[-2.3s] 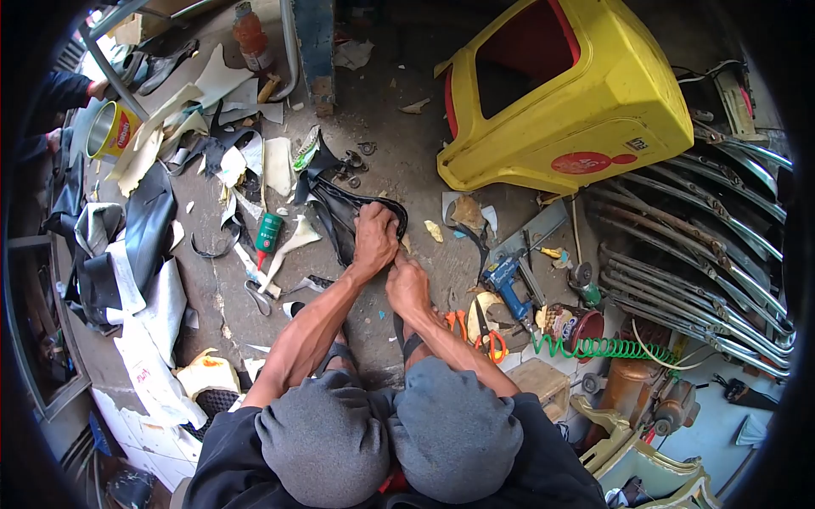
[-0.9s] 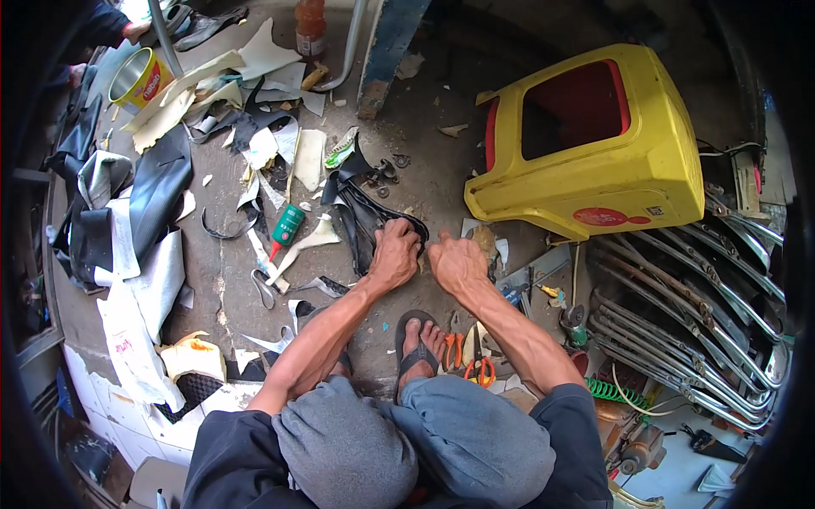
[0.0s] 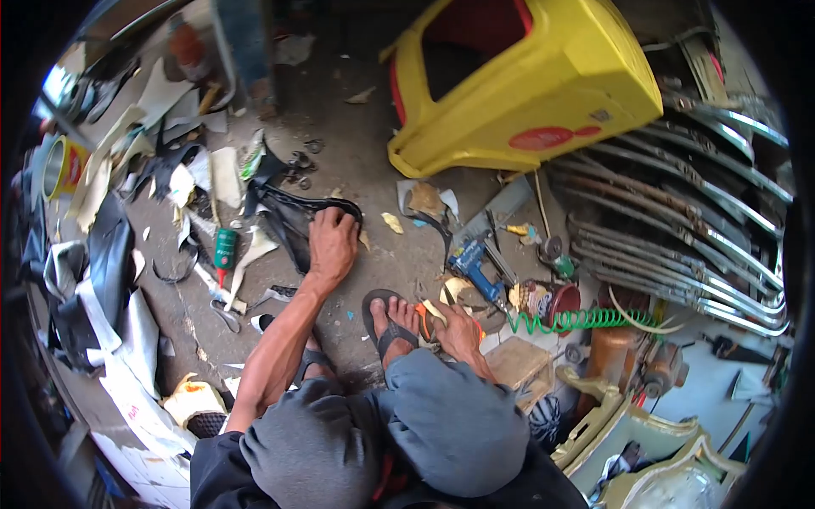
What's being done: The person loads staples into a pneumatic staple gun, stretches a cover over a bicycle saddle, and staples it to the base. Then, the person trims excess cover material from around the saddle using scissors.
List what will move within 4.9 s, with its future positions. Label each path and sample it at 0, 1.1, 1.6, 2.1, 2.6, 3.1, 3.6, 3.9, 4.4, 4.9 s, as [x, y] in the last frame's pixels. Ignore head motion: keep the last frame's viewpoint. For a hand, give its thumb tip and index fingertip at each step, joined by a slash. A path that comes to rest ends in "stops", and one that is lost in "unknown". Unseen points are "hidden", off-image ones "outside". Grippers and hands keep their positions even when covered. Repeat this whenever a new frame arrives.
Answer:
orange-handled scissors: [461, 318] [383, 275] [378, 265] [381, 261] [397, 262] [385, 229] [385, 236] [379, 244] [370, 260] [355, 278]
left hand: [355, 226]/[352, 222] [348, 223]/[344, 219] [348, 223]/[347, 218] [348, 229]/[348, 223] [341, 243]/[341, 236] [348, 240]/[345, 234] [348, 240]/[347, 235] [348, 240]/[346, 234] [343, 236]/[340, 234] [337, 226]/[338, 225]
right hand: [435, 321]/[435, 302] [372, 281]/[366, 278] [368, 272]/[364, 264] [371, 267]/[363, 259] [401, 281]/[394, 249] [390, 223]/[380, 223] [401, 233]/[368, 232] [397, 254]/[365, 239] [383, 263]/[355, 252] [370, 291]/[346, 266]

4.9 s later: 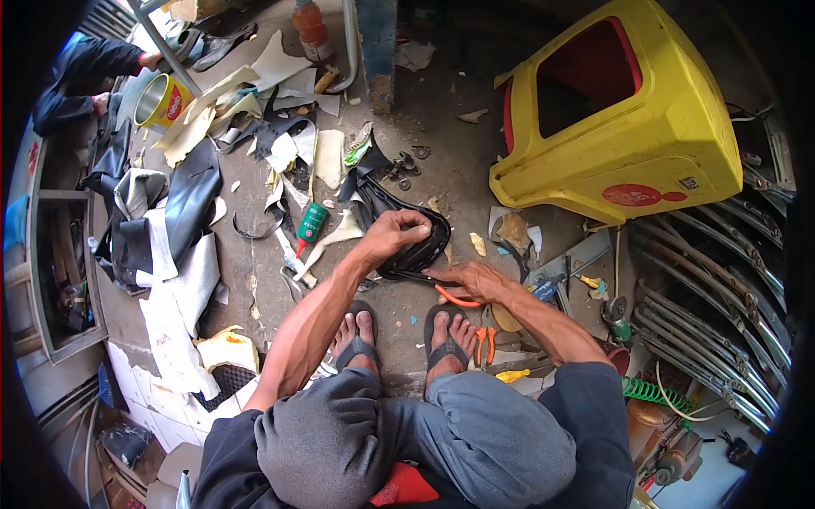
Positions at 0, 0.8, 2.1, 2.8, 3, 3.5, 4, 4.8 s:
black bicycle saddle with cover: [402, 229] [398, 229] [398, 229] [397, 226] [402, 233] [414, 262] [432, 301] [444, 349]
orange-handled scissors: [434, 284] [436, 305] [426, 320] [528, 272] stops
left hand: [429, 231]/[429, 232] [460, 286]/[457, 281] [479, 289]/[479, 286] [355, 207]/[363, 195] [366, 215]/[370, 212] [398, 270]/[410, 268] [419, 304]/[432, 284] [433, 346]/[432, 325]
right hand: [441, 302]/[425, 272] [442, 317]/[440, 300] [426, 320]/[427, 307] [475, 277]/[488, 254] [432, 267]/[439, 245] [430, 286]/[435, 268] [439, 307]/[449, 297] [451, 346]/[453, 329]

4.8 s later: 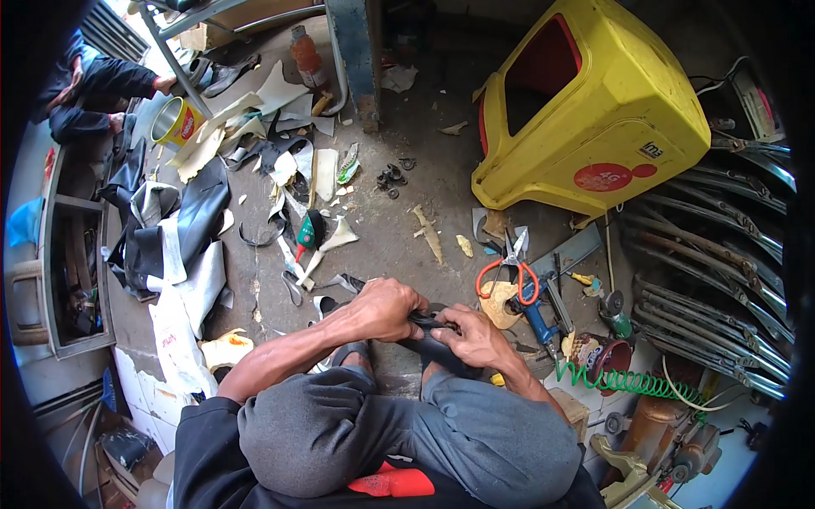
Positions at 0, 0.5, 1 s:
left hand: [416, 331]/[416, 311] [431, 315]/[419, 304] [426, 322]/[411, 313]
right hand: [435, 333]/[438, 318] [446, 312]/[447, 310] [437, 322]/[440, 333]

